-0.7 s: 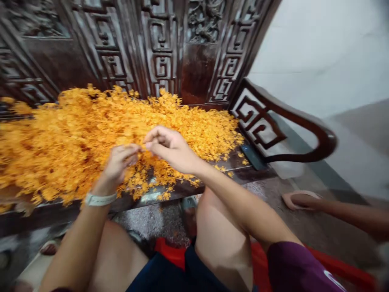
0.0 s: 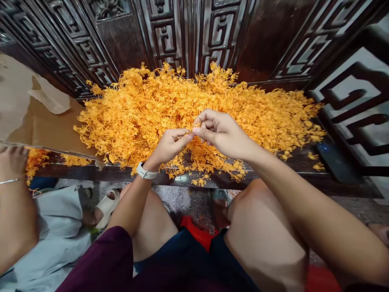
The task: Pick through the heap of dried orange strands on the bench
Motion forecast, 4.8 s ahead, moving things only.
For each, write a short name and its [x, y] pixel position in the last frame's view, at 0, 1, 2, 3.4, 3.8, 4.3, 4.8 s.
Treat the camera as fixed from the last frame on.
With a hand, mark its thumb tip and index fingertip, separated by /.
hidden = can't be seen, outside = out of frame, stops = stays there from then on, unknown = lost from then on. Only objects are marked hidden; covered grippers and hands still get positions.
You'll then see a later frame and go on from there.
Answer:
branching orange sprig: [189, 136] [178, 149] [178, 151] [174, 142] [182, 142] [188, 145] [192, 134]
small orange tuft: hidden [187, 147] [207, 115] [242, 78] hidden hidden hidden
left hand: [197, 137]/[195, 142] [176, 120]/[176, 124] [182, 119]/[191, 133] [179, 116]/[186, 126] [186, 122]/[188, 131] [193, 132]/[194, 137] [190, 124]/[188, 131]
right hand: [191, 131]/[196, 130] [185, 163]/[192, 166] [195, 116]/[204, 118] [254, 72]/[244, 82] [250, 80]/[240, 91] [193, 126]/[200, 118] [193, 129]/[196, 130]

